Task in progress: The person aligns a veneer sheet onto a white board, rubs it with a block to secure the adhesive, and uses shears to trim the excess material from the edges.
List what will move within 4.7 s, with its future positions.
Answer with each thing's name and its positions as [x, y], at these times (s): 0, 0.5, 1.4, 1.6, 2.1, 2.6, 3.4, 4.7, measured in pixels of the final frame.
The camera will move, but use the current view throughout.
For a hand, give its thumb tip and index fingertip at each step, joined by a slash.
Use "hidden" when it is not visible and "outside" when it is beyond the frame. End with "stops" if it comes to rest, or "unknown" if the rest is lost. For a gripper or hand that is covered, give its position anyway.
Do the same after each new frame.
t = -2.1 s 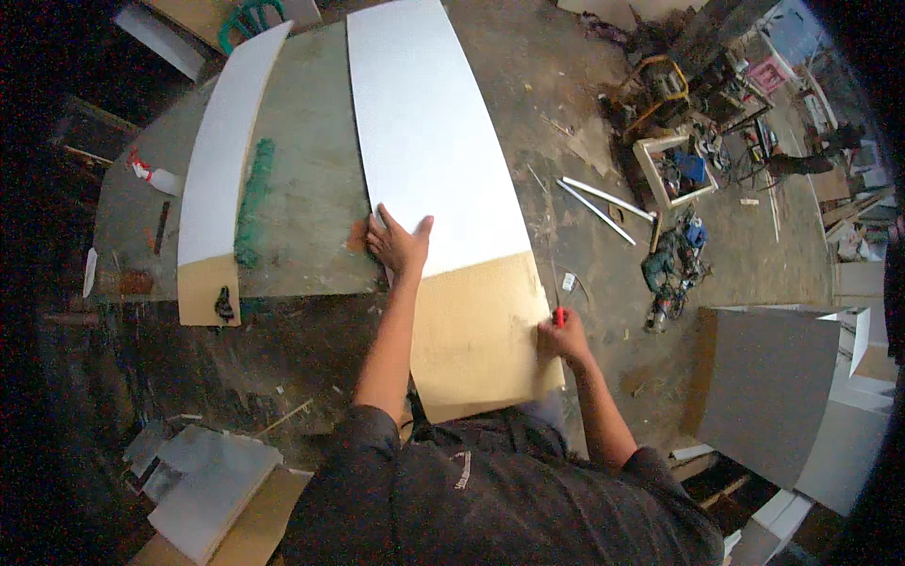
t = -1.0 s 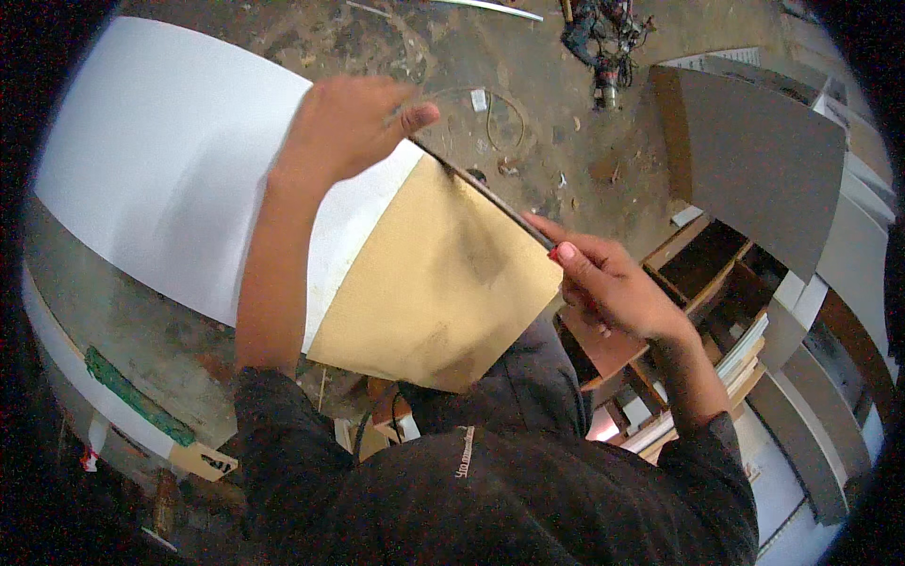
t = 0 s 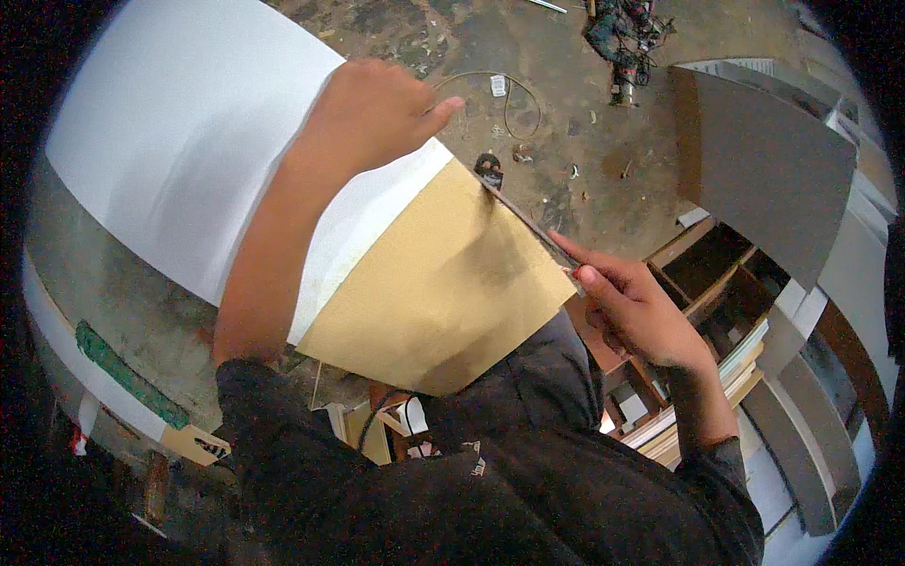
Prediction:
white board with tan veneer end: [254, 191] [308, 222] [314, 226] [309, 224] [313, 228] [302, 200] [310, 207] [317, 211]
red-handled metal file: [544, 241] [532, 247] [537, 249] [519, 235] [529, 252] [545, 271] [522, 246] [564, 299]
left hand: [458, 100]/[406, 108] [435, 103]/[392, 110] [433, 106]/[394, 110] [435, 103]/[398, 105] [434, 109]/[397, 113] [474, 203]/[463, 188] [485, 186]/[446, 185] [489, 189]/[453, 182]
right hand: [583, 271]/[558, 242] [564, 287]/[546, 255] [569, 288]/[552, 259] [539, 253]/[524, 227] [558, 292]/[540, 266] [585, 331]/[567, 300] [541, 269]/[528, 242] [595, 358]/[583, 329]

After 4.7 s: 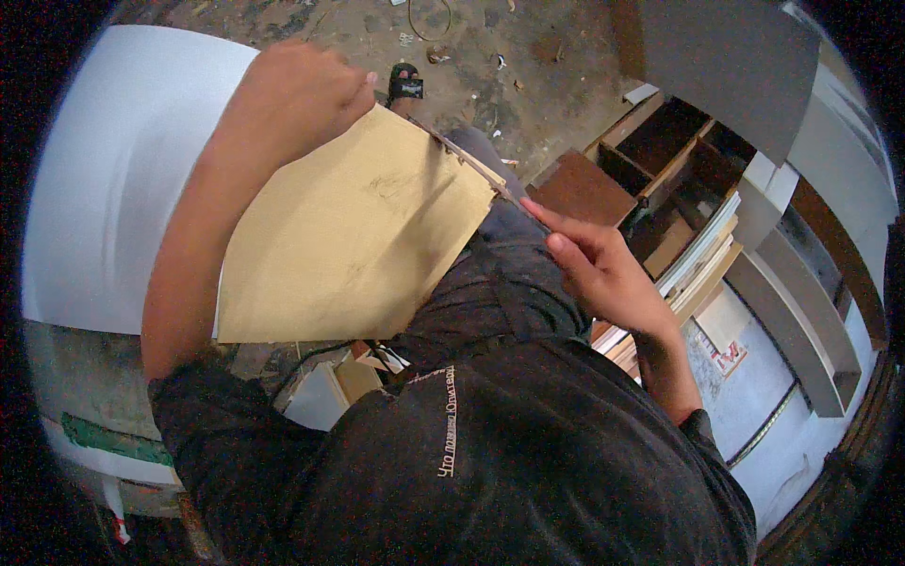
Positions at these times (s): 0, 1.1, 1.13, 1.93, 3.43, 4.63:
white board with tan veneer end: [198, 177] [195, 187] [194, 188] [216, 191] [168, 226] [175, 227]
red-handled metal file: [492, 181] [479, 175] [479, 175] [506, 166] [501, 106] [527, 115]
left hand: [371, 84]/[333, 92] [366, 94]/[337, 94] [366, 95]/[337, 94] [383, 131]/[389, 107] [417, 152]/[412, 147] [460, 184]/[413, 175]
right hand: [545, 242]/[524, 212] [544, 228]/[517, 196] [541, 227]/[515, 196] [537, 205]/[522, 176] [521, 130]/[509, 111] [539, 132]/[530, 121]

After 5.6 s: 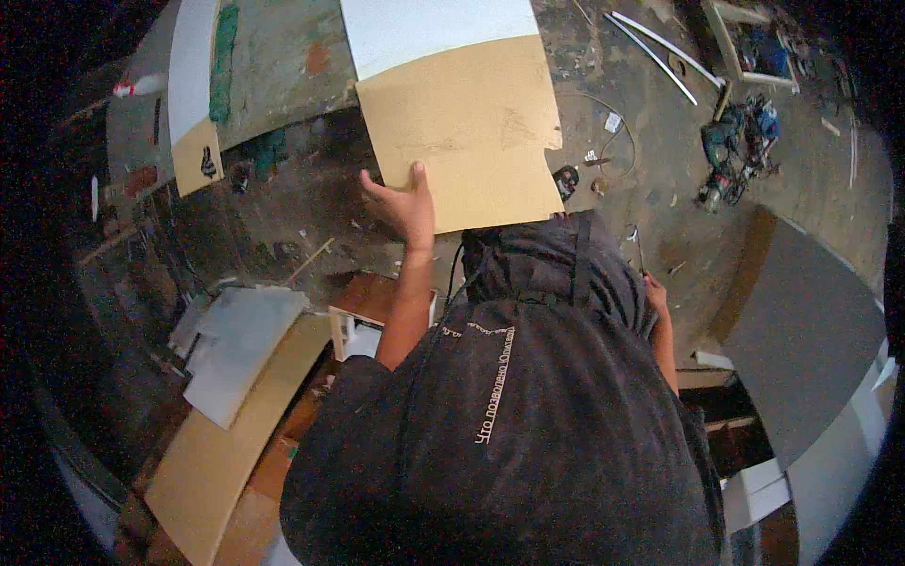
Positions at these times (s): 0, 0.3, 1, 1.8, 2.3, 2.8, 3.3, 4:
white board with tan veneer end: [445, 64] [459, 75] [444, 21] [459, 23] [481, 39] [495, 45] [512, 61] [504, 50]
red-handled metal file: [641, 262] [687, 208] [601, 190] [523, 220] [496, 178] [490, 182] stops
left hand: [413, 162]/[380, 165] [426, 170]/[401, 166] [539, 155]/[566, 120] [518, 166]/[541, 153] [515, 156]/[585, 166] [499, 151]/[543, 175] stops
right hand: [639, 274]/[641, 271] [685, 235]/[688, 217] [604, 231]/[614, 209] [496, 230]/[517, 228] [460, 190]/[484, 191] [470, 192]/[477, 190] [457, 196]/[461, 194] [466, 188]/[466, 188]

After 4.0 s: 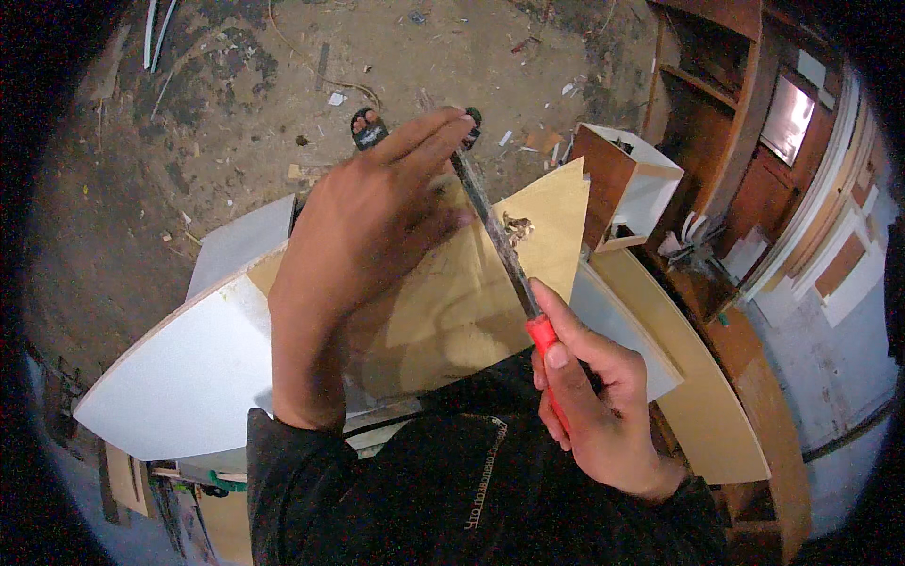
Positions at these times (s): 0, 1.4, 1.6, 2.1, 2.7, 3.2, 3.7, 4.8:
red-handled metal file: [506, 259] [470, 212] [483, 238] [494, 292] [515, 331] [488, 300] [500, 311] [499, 341]
left hand: [443, 216]/[466, 128] [433, 163]/[428, 119] [441, 146]/[430, 105] [455, 153]/[390, 178] [459, 151]/[389, 180] [464, 148]/[397, 169] [455, 139]/[390, 169] [460, 133]/[389, 154]
right hand: [549, 348]/[531, 296] [495, 262]/[479, 216] [502, 285]/[487, 237] [519, 353]/[512, 286] [554, 394]/[542, 337] [515, 333]/[498, 284] [526, 338]/[509, 287] [516, 357]/[505, 324]

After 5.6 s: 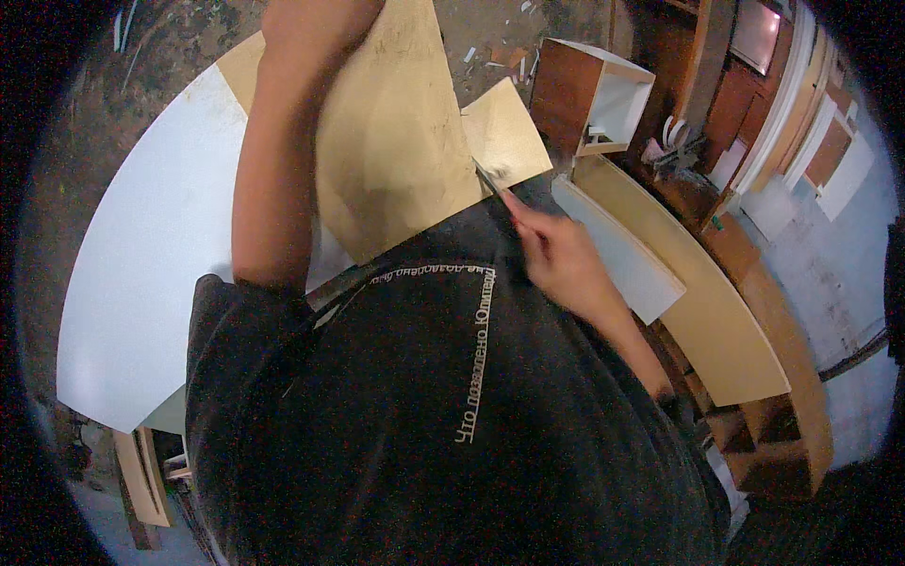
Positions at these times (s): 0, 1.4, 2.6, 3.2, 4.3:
white board with tan veneer end: [233, 205] [227, 200] [211, 200] stops
red-handled metal file: [495, 188] [581, 137] outside outside [498, 90]
left hand: outside [460, 179]/[468, 155] [410, 23]/outside [427, 27]/outside [430, 8]/outside
right hand: [529, 229]/[507, 191] [599, 176]/[589, 147] [643, 2]/outside outside [520, 124]/[512, 102]

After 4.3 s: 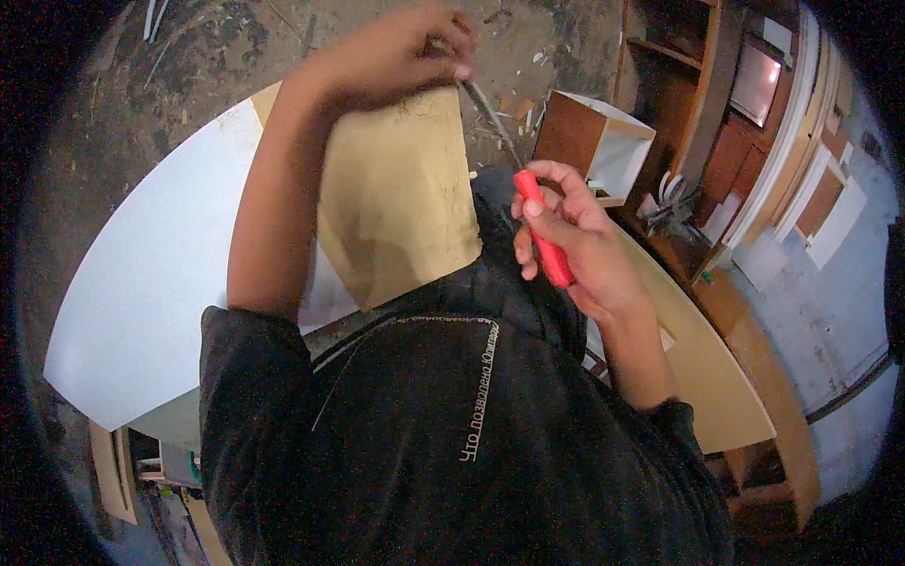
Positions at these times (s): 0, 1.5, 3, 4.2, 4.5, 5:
red-handled metal file: [513, 158] [492, 176] [495, 119] [499, 225] [495, 235] [509, 258]
left hand: [459, 69]/[463, 57] [477, 36]/[433, 30] outside/[426, 31] [468, 23]/[439, 34] [475, 15]/[442, 17] [462, 10]/[431, 8]
right hand: [531, 195]/[525, 169] [502, 192]/[492, 163] [503, 113]/[492, 89] [506, 230]/[496, 206] [502, 236]/[494, 211] [519, 264]/[506, 237]

